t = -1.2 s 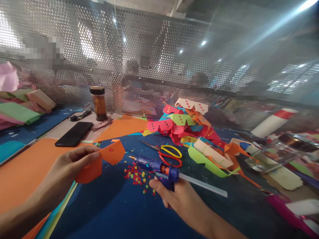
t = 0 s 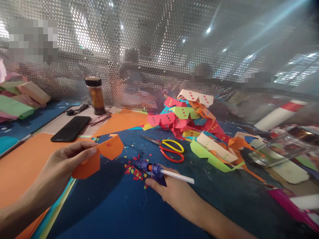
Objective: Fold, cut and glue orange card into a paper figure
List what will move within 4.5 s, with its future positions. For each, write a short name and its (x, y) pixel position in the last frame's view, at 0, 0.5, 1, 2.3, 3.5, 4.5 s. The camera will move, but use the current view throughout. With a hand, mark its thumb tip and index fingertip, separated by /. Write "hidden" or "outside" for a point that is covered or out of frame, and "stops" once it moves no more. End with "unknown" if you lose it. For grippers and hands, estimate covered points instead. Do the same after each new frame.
folded orange card cutout: (99, 155) (99, 155) (99, 156) (105, 166) stops
blue hot glue gun: (153, 170) (151, 169) (150, 169) (153, 181) stops
left hand: (98, 148)/(98, 148) (97, 149)/(98, 147) (97, 150)/(98, 149) (108, 158)/(107, 161) stops
right hand: (146, 178)/(149, 184) (146, 177)/(150, 182) (146, 177)/(149, 182) (145, 188)/(149, 188) (146, 188)/(155, 193) (146, 189)/(153, 193)

